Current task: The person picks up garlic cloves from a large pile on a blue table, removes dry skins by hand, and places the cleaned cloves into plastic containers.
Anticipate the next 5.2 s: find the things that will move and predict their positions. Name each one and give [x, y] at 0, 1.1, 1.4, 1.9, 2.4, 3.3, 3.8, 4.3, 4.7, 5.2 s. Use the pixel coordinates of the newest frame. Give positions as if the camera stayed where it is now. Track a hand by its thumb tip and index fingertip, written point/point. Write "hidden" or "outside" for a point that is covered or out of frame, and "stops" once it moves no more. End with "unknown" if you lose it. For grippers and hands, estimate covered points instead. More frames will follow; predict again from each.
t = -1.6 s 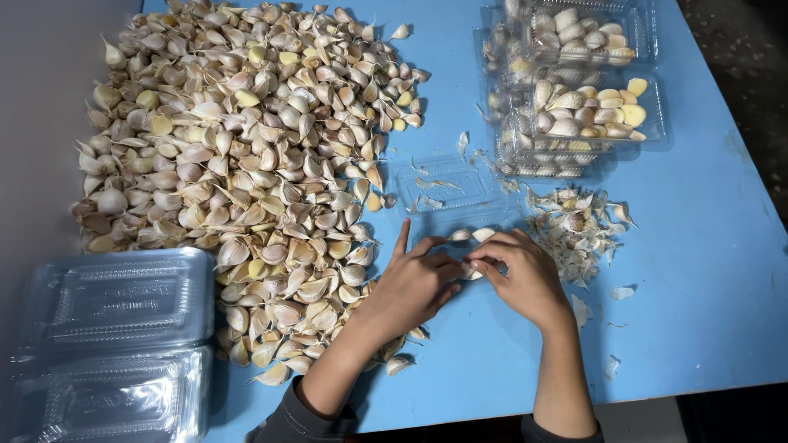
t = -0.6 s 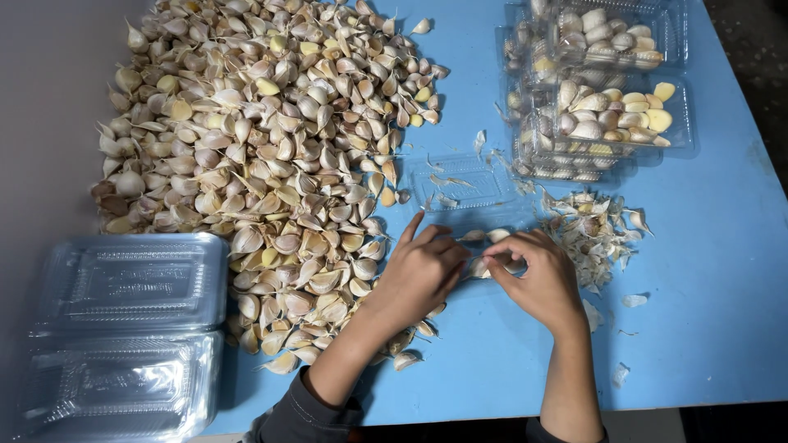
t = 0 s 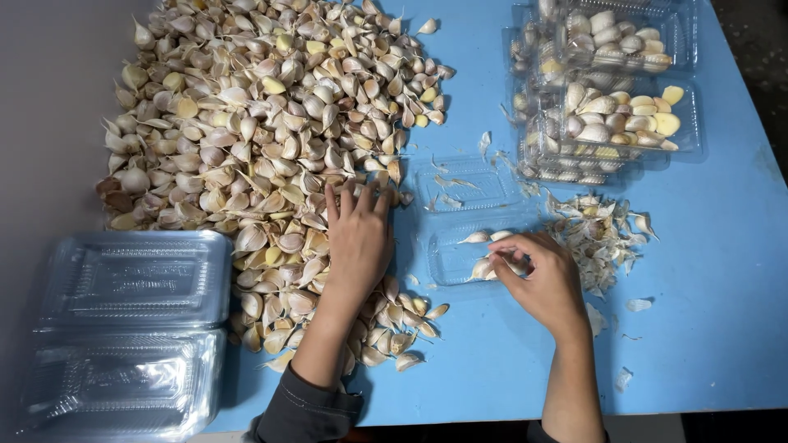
yellowish garlic clove: hidden hidden hidden [467, 247] [498, 237] [484, 245] [483, 246] [481, 249] [480, 249] [470, 245]
left hand: [382, 213]/[386, 195] [401, 216]/[411, 198] [447, 240]/[459, 230] [461, 247]/[465, 238] [443, 248]/[451, 243] [451, 254]/[446, 252] [392, 221]/[389, 213] [409, 225]/[407, 220] [427, 239]/[409, 201] [410, 231]/[396, 200]
right hand: [497, 258]/[495, 253] [522, 237]/[511, 228] [481, 252]/[474, 238] [464, 256]/[475, 240] [500, 245]/[503, 229] [486, 253]/[488, 241] [491, 254]/[491, 244] [492, 254]/[486, 244] [493, 252]/[486, 244] [489, 250]/[476, 251]

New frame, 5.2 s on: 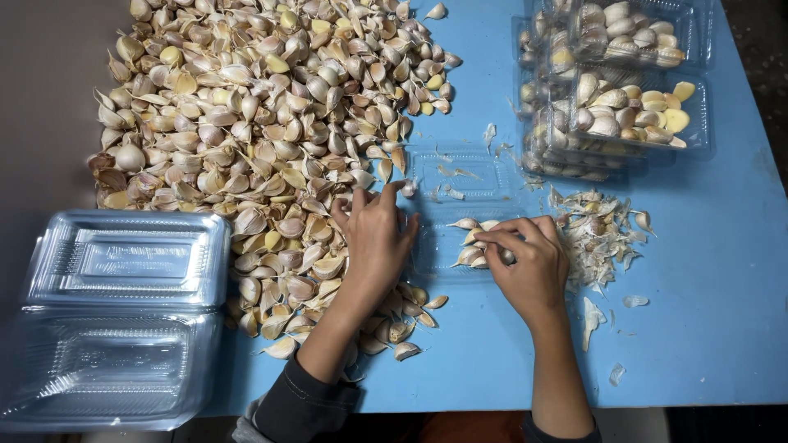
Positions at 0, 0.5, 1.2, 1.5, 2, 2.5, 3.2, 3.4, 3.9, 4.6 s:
left hand: [413, 220]/[401, 188] [379, 177]/[375, 170] [400, 177]/[392, 153] [401, 179]/[392, 156] [397, 187]/[383, 168] [414, 187]/[423, 179] [455, 228]/[451, 235] [461, 236]/[455, 238] [465, 241]/[459, 238] [450, 237]/[451, 225]
right hand: [493, 242]/[480, 242] [497, 233]/[485, 226] [494, 235]/[485, 232] [494, 235]/[486, 233] [496, 234]/[487, 231] [505, 229]/[496, 223] [482, 232]/[471, 214] [480, 235]/[468, 218] [470, 243]/[466, 220] [467, 235]/[465, 225]

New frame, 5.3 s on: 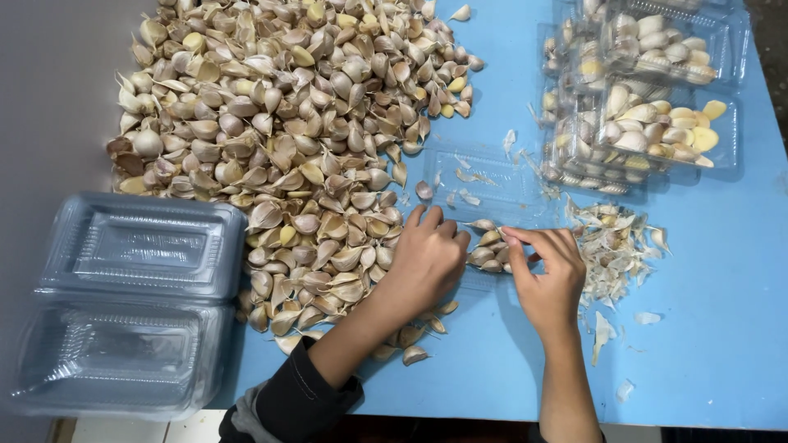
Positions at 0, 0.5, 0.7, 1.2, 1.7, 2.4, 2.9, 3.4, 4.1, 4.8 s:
cream garlic clove: hidden hidden hidden hidden hidden hidden hidden [444, 188] [475, 244] hidden
left hand: [461, 250]/[458, 245] [469, 254]/[461, 247] [470, 256]/[461, 251] [475, 263]/[465, 252] [452, 216]/[453, 211] [408, 203]/[414, 180] [404, 207]/[415, 203] [435, 201]/[451, 199] [468, 253]/[471, 250] [472, 256]/[468, 245]

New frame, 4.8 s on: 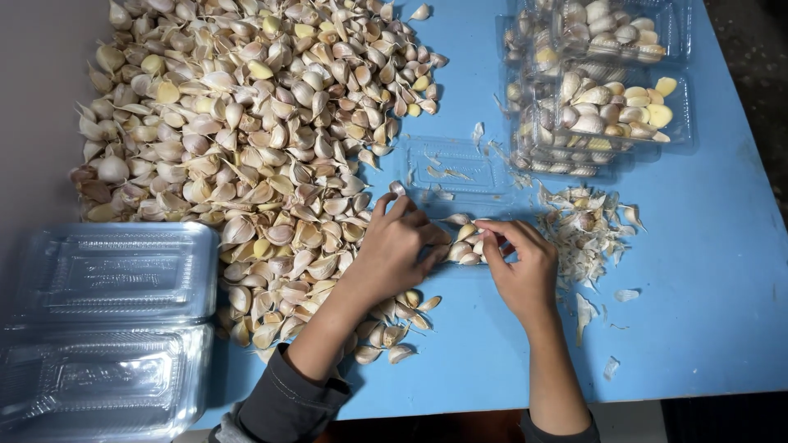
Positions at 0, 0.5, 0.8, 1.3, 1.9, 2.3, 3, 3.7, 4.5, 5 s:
left hand: [444, 253]/[440, 242] [441, 259]/[441, 233] [444, 259]/[446, 236] [446, 262]/[450, 239] [441, 254]/[446, 242] [441, 252]/[449, 240] [352, 200]/[350, 195] [346, 198]/[346, 196] [469, 235]/[464, 230] [458, 227]/[446, 228]
right hand: [488, 230]/[477, 224] [488, 231]/[476, 225] [487, 231]/[475, 225] [485, 231]/[476, 225] [484, 231]/[475, 225] [486, 231]/[474, 225] [486, 233]/[477, 224] [490, 230]/[478, 224] [456, 241]/[465, 222] [481, 231]/[483, 225]

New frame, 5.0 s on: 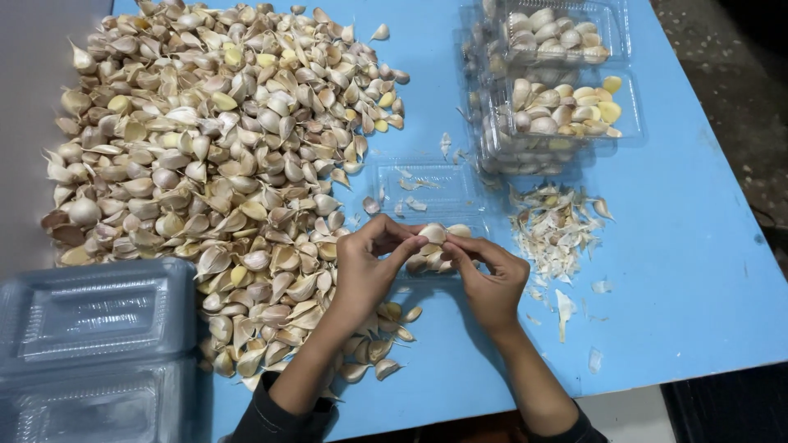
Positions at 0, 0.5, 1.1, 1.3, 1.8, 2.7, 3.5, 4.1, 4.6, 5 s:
plump white garlic clove with loose skin: [432, 234] [438, 243] [444, 245] [442, 246] [437, 247] [425, 253] [434, 252] [433, 252] [436, 257] [437, 261]
left hand: [424, 239]/[413, 240] [426, 242]/[421, 244] [429, 243]/[431, 226] [429, 242]/[429, 232] [443, 256]/[441, 234] [442, 259]/[426, 247] [445, 256]/[435, 250] [444, 256]/[442, 237] [450, 261]/[457, 239] [453, 269]/[451, 242]
right hand: [448, 240]/[448, 234] [428, 255]/[444, 229] [446, 247]/[445, 240] [446, 249]/[447, 238] [448, 249]/[437, 247] [451, 246]/[448, 243] [451, 247]/[452, 245] [449, 245]/[451, 243] [453, 245]/[458, 245] [453, 249]/[456, 248]

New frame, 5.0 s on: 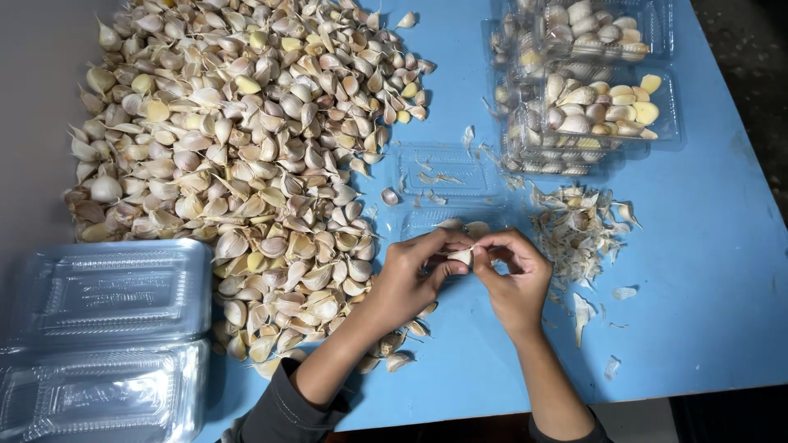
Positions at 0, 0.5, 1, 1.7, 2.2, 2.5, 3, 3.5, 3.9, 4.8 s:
plump white garlic clove with loose skin: [459, 257] [462, 262] [461, 257] [471, 255] [469, 258] [463, 270] [455, 277] [457, 277] [460, 277] [457, 243]
left hand: [477, 267]/[476, 239] [467, 254]/[471, 240] [462, 249]/[460, 247] [460, 253]/[463, 252] [468, 252]/[469, 238] [466, 253]/[470, 255] [463, 252]/[462, 263] [463, 254]/[465, 265] [466, 260]/[465, 269] [465, 259]/[448, 236]

